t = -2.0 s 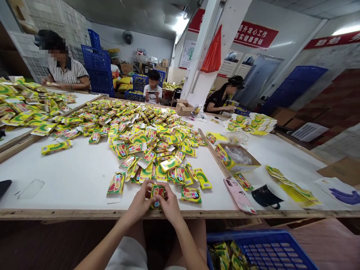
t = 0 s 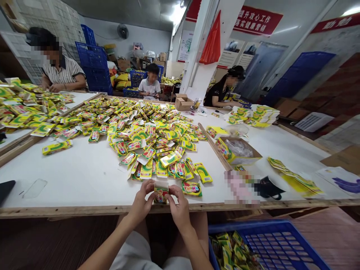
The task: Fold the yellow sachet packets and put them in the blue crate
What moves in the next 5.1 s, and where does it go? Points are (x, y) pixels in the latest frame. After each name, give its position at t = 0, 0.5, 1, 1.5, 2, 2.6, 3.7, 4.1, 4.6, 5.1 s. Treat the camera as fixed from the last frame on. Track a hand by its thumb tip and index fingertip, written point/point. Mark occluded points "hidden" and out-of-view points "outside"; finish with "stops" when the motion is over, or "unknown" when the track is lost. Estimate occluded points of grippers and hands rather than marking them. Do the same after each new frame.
yellow sachet packet: (192, 188) (192, 188) (192, 188) (192, 188) (191, 189) (176, 186) (166, 195) (167, 194) (222, 220) hidden
yellow sachet packet: (161, 169) (161, 169) (161, 169) (161, 169) (161, 169) (161, 169) (161, 169) (161, 169) (163, 170) (179, 181)
left hand: (155, 192)/(154, 182) (159, 188)/(162, 181) (162, 185)/(163, 183) (161, 187)/(163, 185) (161, 189)/(162, 188) (165, 186)/(161, 178) (166, 186)/(167, 185) (166, 182)/(167, 182) (170, 178)/(167, 170) (173, 185)/(171, 180)
right hand: (168, 195)/(168, 187) (167, 183)/(165, 181) (167, 185)/(164, 183) (165, 186)/(163, 185) (202, 196)/(199, 189) (175, 184)/(177, 180) (171, 186)/(168, 184) (171, 182)/(169, 181) (222, 204)/(220, 204) (189, 187)/(192, 183)

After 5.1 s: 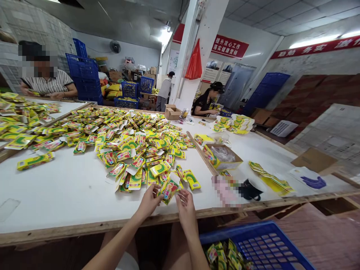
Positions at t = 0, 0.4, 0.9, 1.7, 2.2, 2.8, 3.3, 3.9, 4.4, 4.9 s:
yellow sachet packet: (169, 189) (153, 203) (153, 203) (153, 205) (214, 231) hidden hidden hidden hidden hidden
yellow sachet packet: (136, 180) (136, 180) (136, 180) (136, 180) (135, 178) (152, 203) (151, 204) (151, 205) hidden hidden
left hand: (163, 194)/(160, 189) (153, 197)/(156, 191) (151, 196)/(152, 189) (153, 196)/(156, 194) (132, 184)/(138, 182) (152, 197)/(153, 192) (151, 196)/(153, 195) (151, 198)/(153, 196) (136, 172)/(138, 171) (138, 175)/(143, 175)
right hand: (178, 195)/(180, 190) (159, 196)/(157, 191) (161, 193)/(158, 191) (158, 195)/(155, 193) (215, 214)/(215, 211) (159, 196)/(158, 192) (156, 195)/(153, 192) (156, 196)/(153, 194) (213, 218)/(212, 216) (174, 201)/(172, 198)

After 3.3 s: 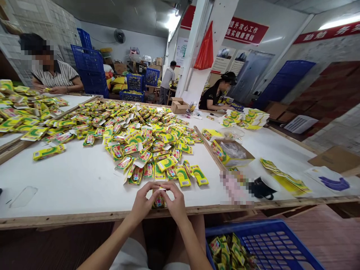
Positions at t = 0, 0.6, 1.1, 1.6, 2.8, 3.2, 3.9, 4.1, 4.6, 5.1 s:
yellow sachet packet: (145, 157) (145, 157) (145, 157) (142, 162) (163, 198) (162, 199) (162, 197) (162, 197) (198, 211) hidden
yellow sachet packet: (129, 173) (129, 173) (129, 173) (129, 173) (129, 173) (129, 173) (129, 173) (129, 173) (129, 173) (148, 185)
left hand: (159, 191)/(160, 190) (158, 193)/(161, 190) (143, 167)/(145, 166) (145, 170)/(150, 170) (161, 190)/(163, 186) (161, 189)/(162, 187) (162, 187)/(163, 188) (162, 186)/(163, 188) (147, 183)/(144, 172) (143, 178)/(140, 167)
right hand: (164, 190)/(161, 187) (163, 191)/(161, 189) (224, 216)/(222, 213) (182, 197)/(180, 193) (169, 189)/(166, 186) (166, 189)/(164, 187) (167, 188)/(165, 187) (168, 187)/(166, 187) (201, 201)/(199, 198) (177, 201)/(176, 194)

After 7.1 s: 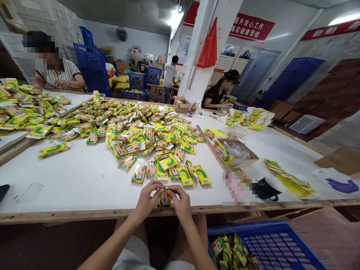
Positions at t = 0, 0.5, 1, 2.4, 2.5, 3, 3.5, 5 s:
yellow sachet packet: (139, 173) (132, 170) (160, 192) (165, 196) (165, 196) (165, 198) hidden hidden
yellow sachet packet: (151, 169) (151, 169) (151, 169) (151, 169) (151, 169) (151, 169) (153, 170) (159, 198)
left hand: (161, 189)/(164, 187) (138, 175)/(129, 169) (157, 194)/(156, 182) (166, 186)/(168, 184) (166, 186)/(167, 184) (165, 191)/(169, 188) (154, 180)/(159, 172) (157, 191)/(158, 183)
right hand: (171, 191)/(168, 189) (206, 202)/(205, 201) (166, 192)/(169, 183) (169, 186)/(168, 185) (169, 186)/(168, 184) (169, 189)/(168, 188) (212, 207)/(210, 208) (165, 195)/(167, 185)

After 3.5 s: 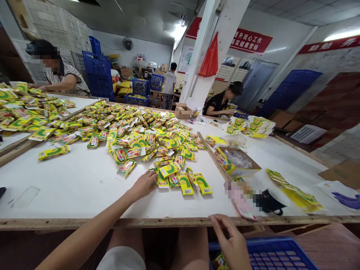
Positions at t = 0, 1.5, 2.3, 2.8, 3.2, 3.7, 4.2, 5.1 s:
yellow sachet packet: (153, 176) (159, 206) (158, 206) (163, 208) hidden hidden hidden hidden
yellow sachet packet: (169, 170) (169, 170) (169, 170) (169, 170) (173, 169) (165, 201) (160, 204) (159, 206)
left hand: (154, 186)/(160, 178) (157, 199)/(158, 190) (158, 194)/(159, 193) (161, 205)/(165, 199) (172, 178)/(172, 167) (161, 198)/(160, 186) (160, 191)/(162, 187) (159, 198)/(162, 196)
right hand: (214, 219)/(212, 219) (165, 204)/(167, 192) (163, 193)/(161, 192) (170, 204)/(167, 203) (241, 242)/(241, 238) (175, 201)/(177, 192) (167, 190)/(164, 187) (164, 196)/(162, 194)

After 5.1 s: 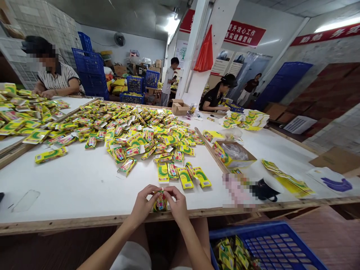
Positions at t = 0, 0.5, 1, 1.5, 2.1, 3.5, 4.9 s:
yellow sachet packet: (161, 202) (232, 246) hidden hidden hidden hidden hidden
yellow sachet packet: (163, 173) (162, 174) (170, 205) (169, 203) (168, 202) (168, 206) hidden
yellow sachet packet: (127, 167) (127, 167) (127, 167) (127, 167) (127, 167) (127, 167) (164, 198)
left hand: (160, 194)/(163, 192) (163, 183)/(166, 178) (166, 190)/(168, 194) (163, 199)/(165, 188) (162, 197)/(167, 188) (161, 196)/(166, 189) (162, 193)/(165, 189)
right hand: (164, 191)/(163, 190) (239, 226)/(237, 223) (174, 199)/(177, 186) (173, 197)/(173, 191) (174, 195)/(172, 190) (180, 200)/(175, 195) (171, 188)/(166, 188)

